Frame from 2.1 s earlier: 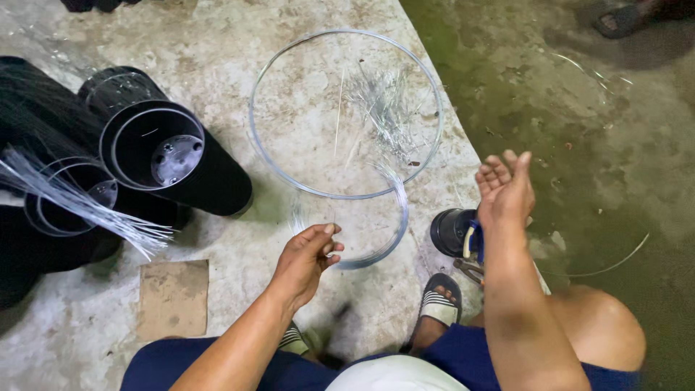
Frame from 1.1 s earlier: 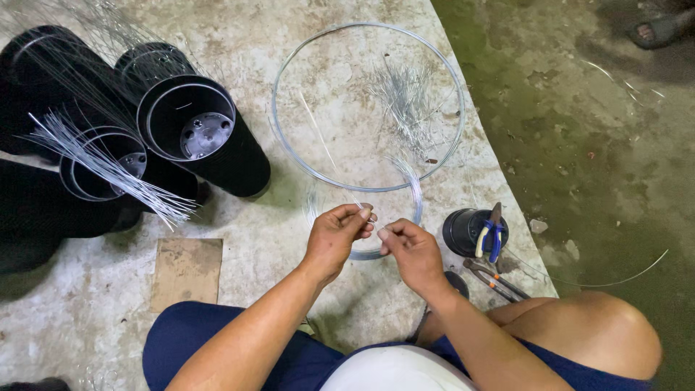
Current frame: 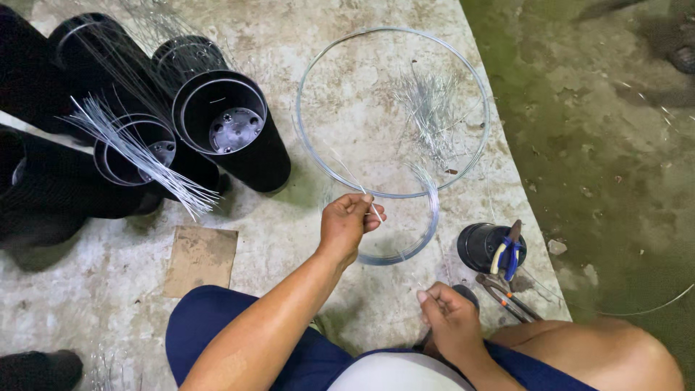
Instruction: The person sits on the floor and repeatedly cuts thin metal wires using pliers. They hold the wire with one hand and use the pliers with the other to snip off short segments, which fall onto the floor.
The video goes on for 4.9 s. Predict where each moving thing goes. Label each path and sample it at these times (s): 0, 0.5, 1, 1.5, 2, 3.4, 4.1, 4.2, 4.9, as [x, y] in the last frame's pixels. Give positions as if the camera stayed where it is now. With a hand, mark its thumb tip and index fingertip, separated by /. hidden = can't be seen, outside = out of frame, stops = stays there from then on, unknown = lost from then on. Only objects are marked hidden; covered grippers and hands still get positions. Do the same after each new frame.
thin metal wire: [345, 171] [381, 240] [382, 230] [401, 177] [409, 194] [389, 232] [351, 212] [352, 214] [360, 222]
left hand: [367, 197]/[371, 201] [343, 179]/[348, 183] [329, 168]/[333, 169] [400, 231]/[406, 226] [425, 253]/[426, 259] [401, 252]/[396, 238] [360, 220]/[352, 203] [363, 222]/[353, 205] [370, 231]/[361, 212]
right hand: [421, 298]/[423, 311] [440, 327]/[448, 343] [458, 307]/[449, 313] [457, 277]/[449, 280] [437, 265]/[429, 270] [467, 131]/[475, 132] [425, 240]/[429, 244] [421, 241]/[427, 248] [419, 246]/[417, 252]

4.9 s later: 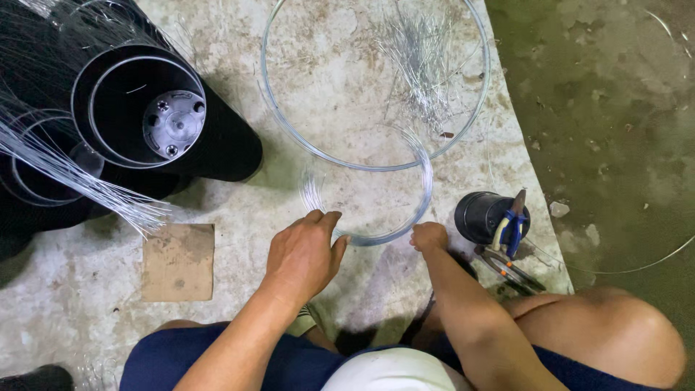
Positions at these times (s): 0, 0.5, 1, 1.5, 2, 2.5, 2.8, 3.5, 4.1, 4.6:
thin metal wire: [335, 228] [337, 228] [343, 225] [269, 191] [282, 186] [297, 187] [311, 197] [331, 211] [360, 228] [359, 226]
thin curved metal wire: [426, 255] [431, 234] [435, 208] [430, 238] [476, 221] [407, 246] [337, 295] [343, 280] [382, 222] [374, 227]
left hand: [345, 239]/[335, 215] [347, 241]/[336, 218] [358, 219]/[354, 217] [257, 187]/[278, 179] [276, 185]/[289, 171] [290, 185]/[305, 181] [316, 194]/[328, 189] [339, 209]/[347, 211] [371, 232]/[378, 240] [365, 225]/[371, 232]
right hand: [413, 225]/[411, 231] [434, 212]/[428, 217] [454, 184]/[450, 185] [434, 235]/[432, 225] [493, 182]/[492, 158] [410, 245]/[401, 226] [371, 278]/[360, 278] [361, 287]/[350, 277] [392, 222]/[393, 209] [383, 228]/[387, 206]

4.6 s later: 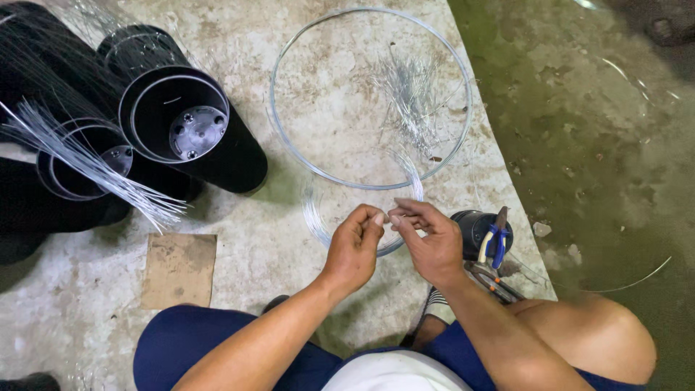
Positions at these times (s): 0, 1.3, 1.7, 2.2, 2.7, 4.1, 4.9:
thin metal wire: [375, 219] [295, 178] [286, 171] [287, 172] [365, 215] [353, 205] [360, 199]
thin curved metal wire: [388, 220] [367, 228] [372, 226] [373, 221] [383, 219] [317, 242] [373, 244]
left hand: [381, 218]/[385, 225] [293, 183]/[297, 187] [285, 184]/[290, 188] [289, 182]/[294, 185] [383, 227]/[381, 213] [391, 235]/[392, 235] [392, 241]/[391, 257]
right hand: [396, 221]/[399, 202] [435, 244]/[435, 235] [443, 240]/[445, 234] [442, 235]/[442, 234] [420, 222]/[421, 223] [401, 240]/[399, 244] [402, 257]/[403, 247]

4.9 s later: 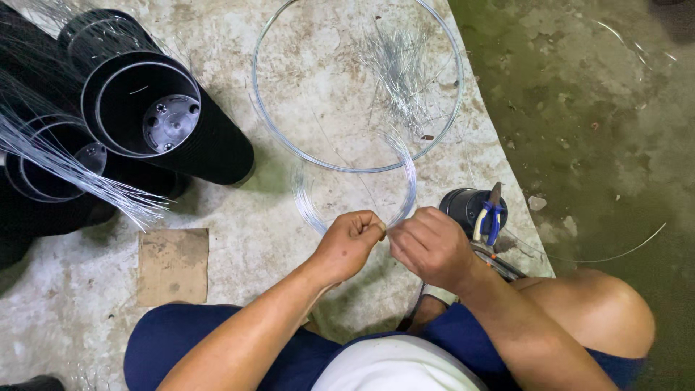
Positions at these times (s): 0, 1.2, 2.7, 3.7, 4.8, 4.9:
thin metal wire: [347, 185] [374, 198] [385, 228] [393, 224] [292, 192] [295, 192]
thin curved metal wire: [364, 230] [371, 233] [385, 228] [393, 224] hidden hidden
left hand: [383, 226]/[383, 242] [388, 226]/[383, 241] [383, 230]/[381, 229] [387, 230]/[391, 230] [291, 197]/[296, 190] [294, 199]/[298, 191]
right hand: [393, 241]/[393, 232] [396, 239]/[396, 228] [395, 231]/[395, 226] [409, 211]/[406, 212] [200, 219]/[201, 216] [200, 217]/[202, 219]

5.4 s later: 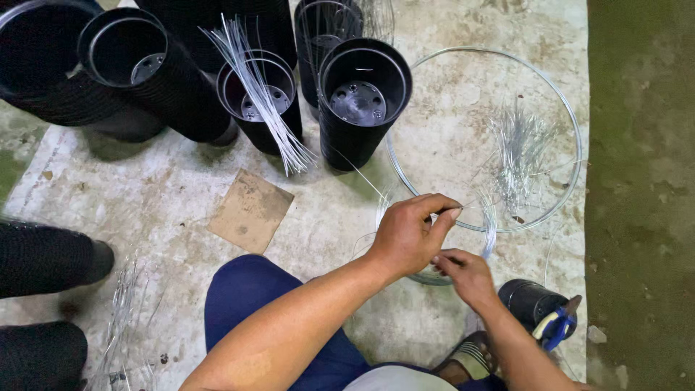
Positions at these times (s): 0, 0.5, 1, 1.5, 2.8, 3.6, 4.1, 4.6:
thin metal wire: [456, 209] [477, 234] [482, 245] [478, 246] [486, 255] [483, 258] [483, 256] [489, 261]
thin metal wire: [375, 190] [486, 246] [484, 250] [488, 249] [505, 252] [497, 259] [496, 257] hidden
left hand: [457, 212]/[457, 208] [478, 239]/[479, 237] [483, 251]/[484, 250] [482, 252]/[479, 247] [491, 261]/[497, 253] [482, 266]/[486, 261] [478, 257]/[482, 259] [484, 264]/[486, 259]
right hand: [436, 258]/[433, 257] [510, 244]/[503, 244] [504, 250]/[502, 243] [510, 247]/[502, 246] [506, 259]/[503, 258] [504, 264]/[498, 260] [501, 268]/[503, 264] [504, 287]/[505, 269]

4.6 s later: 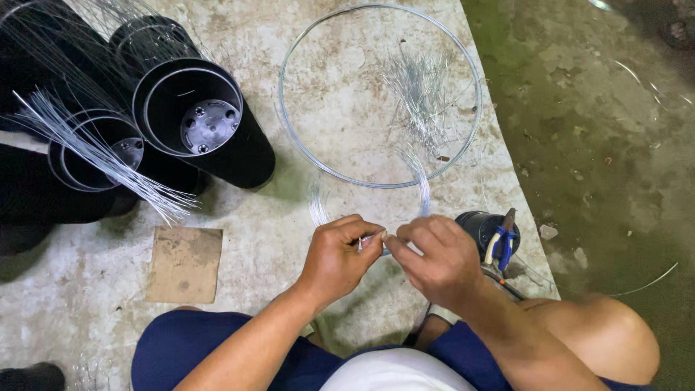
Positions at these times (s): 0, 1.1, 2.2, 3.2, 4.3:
thin metal wire: [382, 236] [389, 228] [400, 249] [397, 237] [394, 232]
left hand: [381, 239]/[382, 234] [384, 233]/[387, 226] [392, 257]/[397, 247] [395, 243]/[395, 238] [390, 238]/[391, 229]
right hand: [403, 253]/[393, 239] [404, 241]/[401, 234] [407, 243]/[401, 245] [408, 245]/[411, 239] [400, 241]/[402, 236]

